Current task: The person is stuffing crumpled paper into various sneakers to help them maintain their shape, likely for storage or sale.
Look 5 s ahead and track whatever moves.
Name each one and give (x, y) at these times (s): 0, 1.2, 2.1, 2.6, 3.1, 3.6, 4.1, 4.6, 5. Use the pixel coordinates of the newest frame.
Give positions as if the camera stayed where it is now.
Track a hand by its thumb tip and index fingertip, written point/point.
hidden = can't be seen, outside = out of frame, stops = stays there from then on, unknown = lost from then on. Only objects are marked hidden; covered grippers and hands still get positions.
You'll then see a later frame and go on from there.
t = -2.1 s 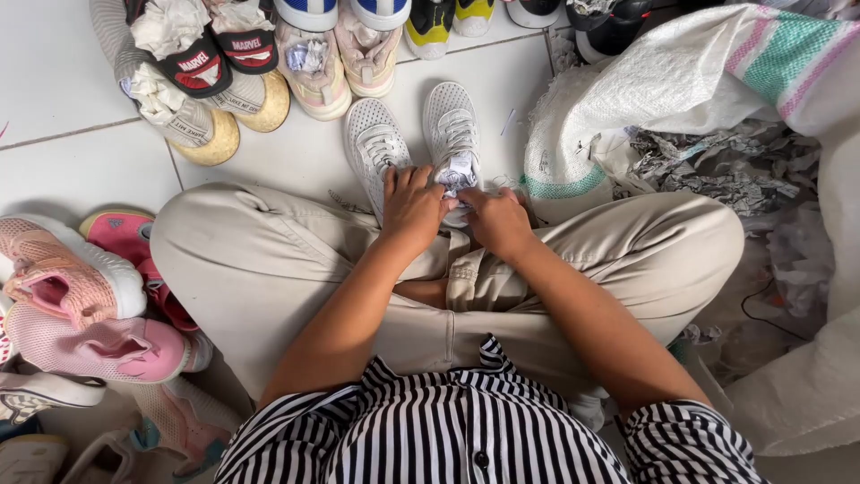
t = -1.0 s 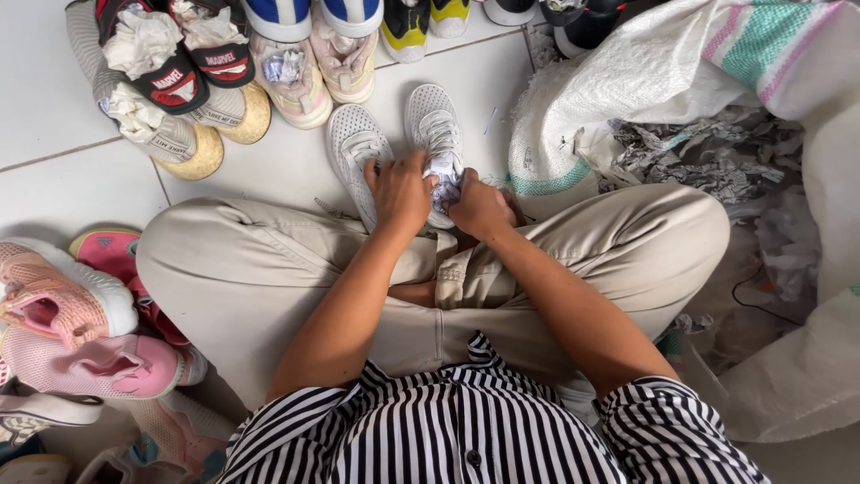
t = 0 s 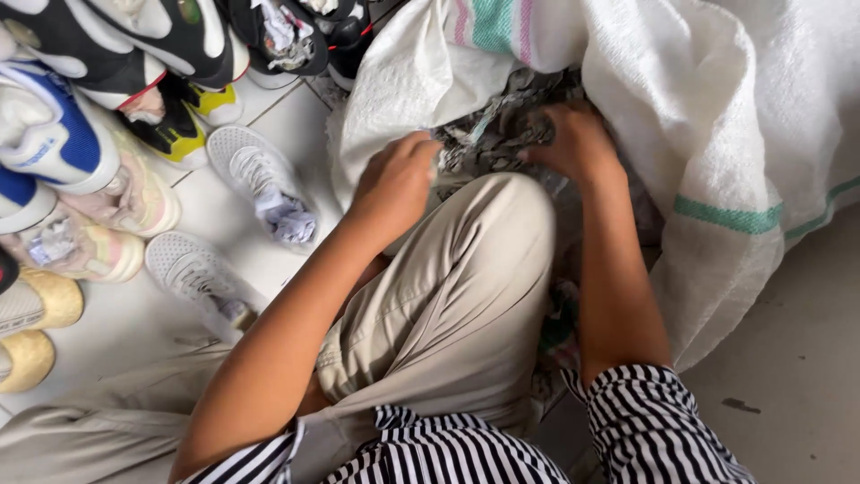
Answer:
crumpled newspaper wad: (517, 130) (261, 273) (217, 346) (251, 327) (269, 329) (222, 333) (237, 341) (240, 286) (246, 287)
left hand: (427, 175)/(437, 147) (256, 326)/(185, 286) (234, 335)/(201, 293) (220, 318)/(275, 282) (253, 320)/(303, 301) (216, 316)/(235, 325) (249, 325)/(239, 300) (177, 324)/(183, 296) (228, 311)/(222, 308)
right hand: (518, 157)/(539, 115) (255, 282)/(262, 254) (209, 380)/(177, 350) (242, 336)/(211, 336) (222, 317)/(243, 333) (197, 360)/(190, 313) (234, 376)/(187, 334) (235, 294)/(249, 274) (238, 300)/(248, 260)

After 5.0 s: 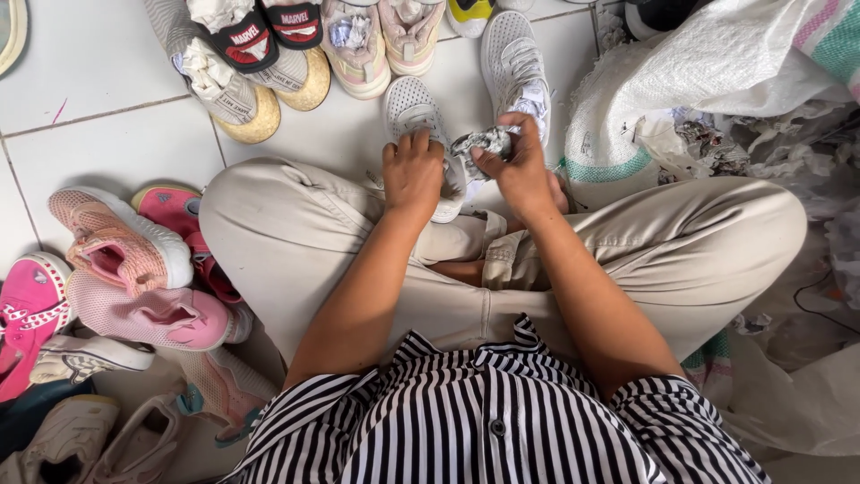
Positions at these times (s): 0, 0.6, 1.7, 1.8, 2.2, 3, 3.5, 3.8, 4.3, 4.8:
white perforated sneaker: (422, 142) (431, 142) (427, 140) (427, 140) (432, 141) (445, 132) (439, 129) stops
crumpled newspaper wad: (484, 145) (447, 166) (444, 151) (443, 150) (445, 151) hidden hidden hidden hidden hidden
translucent crumpled tissue paper: hidden hidden hidden hidden hidden hidden hidden (783, 104) (813, 123) outside
left hand: (432, 162)/(434, 156) (430, 128)/(424, 133) (441, 143)/(435, 142) (439, 143)/(435, 142) (431, 133)/(429, 133) (491, 150)/(511, 119) (737, 147)/(762, 143) (734, 128)/(758, 73) (732, 128)/(705, 84) (683, 170)/(689, 103)
right hand: (472, 152)/(500, 123) (449, 188)/(461, 166) (446, 144)/(455, 110) (442, 141)/(450, 114) (444, 174)/(447, 116) (731, 134)/(729, 125) (840, 83)/outside (773, 113)/(785, 111) (799, 137)/(840, 96) outside

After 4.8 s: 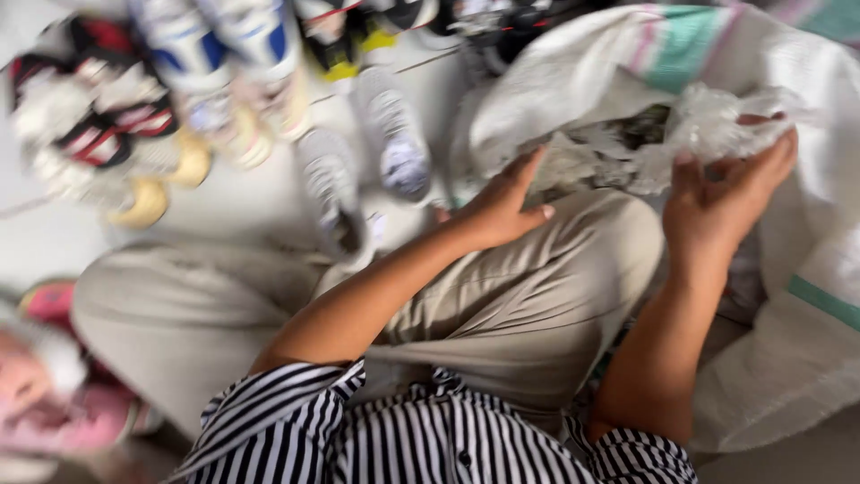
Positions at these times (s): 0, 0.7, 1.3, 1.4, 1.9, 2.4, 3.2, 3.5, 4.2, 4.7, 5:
translucent crumpled tissue paper: (719, 124) (367, 239) (385, 213) (368, 225) (348, 246) (349, 246) (356, 243) (349, 227) (362, 240) stops
left hand: (551, 210)/(544, 146) (344, 231)/(351, 243) (334, 243)/(315, 213) (329, 230)/(318, 213) (318, 218)/(316, 214) (306, 221)/(308, 215) (325, 244)/(310, 227) (318, 237)/(312, 224) (339, 238)/(321, 226) (333, 236)/(323, 223) (357, 245)/(325, 225)
right hand: (694, 153)/(784, 124) (310, 290)/(331, 207) (374, 231)/(384, 206) (359, 246)/(366, 220) (357, 299)/(325, 260) (342, 236)/(315, 232) (336, 241)/(330, 229) (337, 249)/(336, 240) (351, 240)/(358, 223) (361, 215)/(372, 207) (369, 209)/(370, 205)

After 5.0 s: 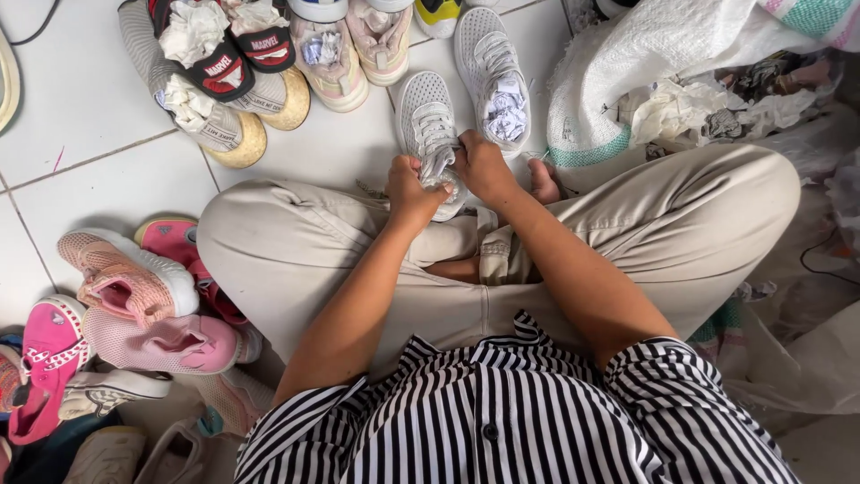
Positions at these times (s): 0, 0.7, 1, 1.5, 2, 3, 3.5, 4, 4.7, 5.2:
white perforated sneaker: (430, 141) (427, 137) (429, 141) (419, 134) (426, 136) (439, 127) stops
translucent crumpled tissue paper: (446, 188) (442, 186) (446, 182) (446, 182) (445, 181) (453, 167) (441, 168) stops
crumpled white paper wad: hidden hidden hidden hidden hidden hidden hidden (759, 61) (564, 100) (653, 115)
left hand: (449, 185)/(417, 165) (428, 177)/(418, 160) (434, 177)/(423, 160) (431, 168)/(414, 156) (440, 166)/(409, 149) (469, 137)/(483, 109) (721, 96)/(730, 86) (755, 69)/(763, 48) (565, 104)/(575, 66) (658, 124)/(660, 95)
right hand: (463, 149)/(461, 146) (459, 152)/(460, 137) (459, 151)/(463, 136) (462, 146)/(462, 138) (459, 157)/(470, 146) (766, 99)/(773, 104) (796, 101)/(796, 91) outside (697, 89)/(685, 87) (717, 68)/(714, 73)

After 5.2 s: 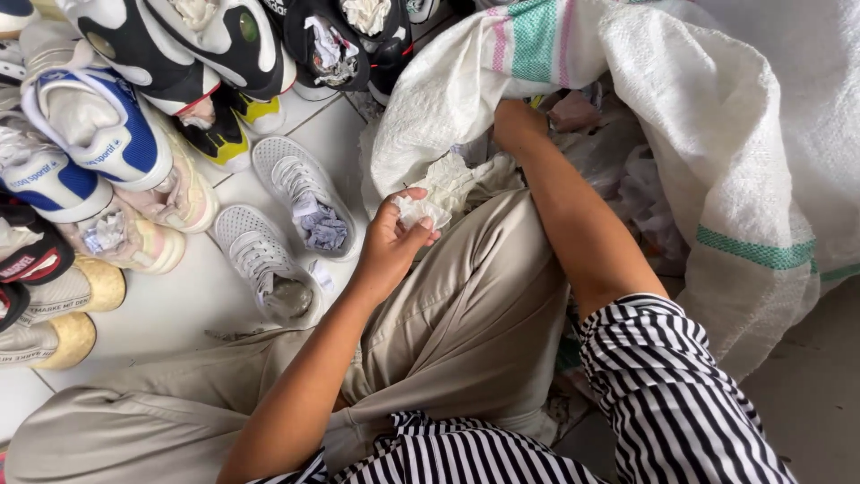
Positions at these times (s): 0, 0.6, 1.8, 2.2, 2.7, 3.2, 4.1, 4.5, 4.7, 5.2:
white perforated sneaker: (304, 198) (304, 198) (309, 195) (303, 191) (301, 197) (314, 188) (310, 208) (311, 210) (305, 215) (319, 215)
white perforated sneaker: (266, 265) (266, 265) (267, 260) (271, 254) (269, 256) (266, 261) (265, 248) (271, 250) (283, 251) (281, 250)
crumpled bluish-white paper: (320, 225) (320, 225) (320, 225) (320, 225) (320, 225) (320, 225) (321, 233) (324, 235) (319, 238) (331, 249)
crumpled white paper wad: (422, 211) (240, 283) (276, 296) (279, 292) (280, 298) (277, 304) (280, 289) (285, 294) (289, 294) (287, 305)
small crumpled printed paper: hidden (476, 160) (334, 237) (331, 244) (324, 247) (330, 238) (325, 257) (333, 252) (323, 252) (336, 267)
left hand: (427, 220)/(422, 190) (231, 288)/(223, 259) (284, 303)/(282, 298) (292, 304)/(298, 312) (300, 322)/(299, 313) (290, 320)/(292, 326) (320, 316)/(297, 313) (299, 310)/(276, 311) (297, 308)/(246, 295) (292, 323)/(247, 297)
right hand: (499, 122)/(504, 123) (486, 165)/(502, 158) (337, 232)/(331, 228) (357, 241)/(350, 246) (345, 252)/(338, 253) (349, 249)/(346, 245) (328, 282)/(340, 261) (336, 261)/(354, 234) (328, 273)/(346, 226) (340, 283)/(353, 231)

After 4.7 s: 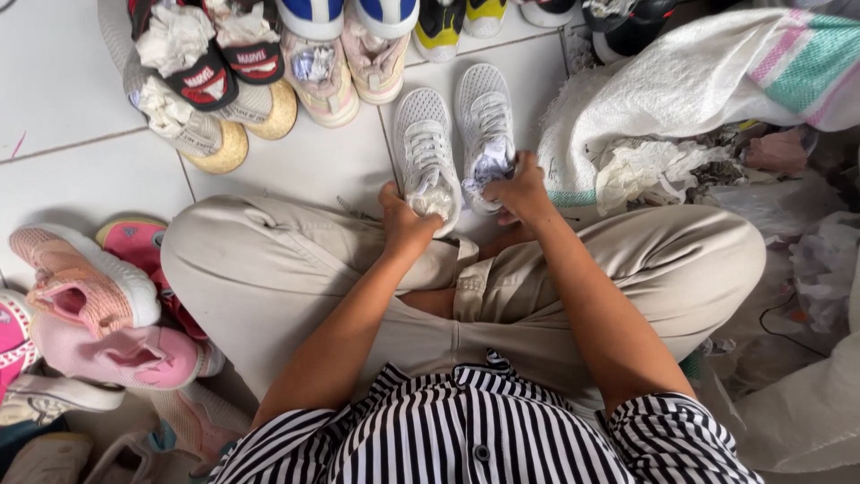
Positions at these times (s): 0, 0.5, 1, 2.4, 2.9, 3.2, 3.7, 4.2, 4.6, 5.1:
white perforated sneaker: (485, 134) (515, 139) outside hidden hidden hidden hidden hidden hidden hidden
white perforated sneaker: (427, 160) (454, 158) outside hidden hidden hidden hidden hidden hidden hidden
crumpled bluish-white paper: (492, 161) (519, 176) outside hidden hidden hidden hidden hidden hidden hidden
crumpled white paper wad: (431, 200) (449, 209) outside hidden hidden hidden hidden hidden hidden hidden
small crumpled printed paper: (486, 176) (507, 194) outside hidden hidden hidden hidden hidden hidden hidden
light pink knit slip-on sneaker: (114, 354) (114, 354) (114, 354) (114, 354) (114, 354) (114, 354) (114, 354) (117, 339) outside (39, 415)
peach knit sneaker with strap: (83, 277) (83, 277) (83, 277) (83, 277) (83, 277) (83, 277) (83, 277) (83, 274) (70, 262) (72, 290)
left hand: (435, 217)/(391, 184) (448, 226)/(418, 185) outside (355, 164)/(365, 155) (76, 270)/(75, 249) outside (71, 345)/(65, 338) (211, 358)/(137, 348) (51, 438)/(11, 459) (136, 434)/(103, 441)
right hand: (487, 197)/(515, 161) (509, 210)/(533, 169) outside outside outside outside outside (162, 300)/(113, 280) (161, 295)/(134, 271) (173, 301)/(145, 292)

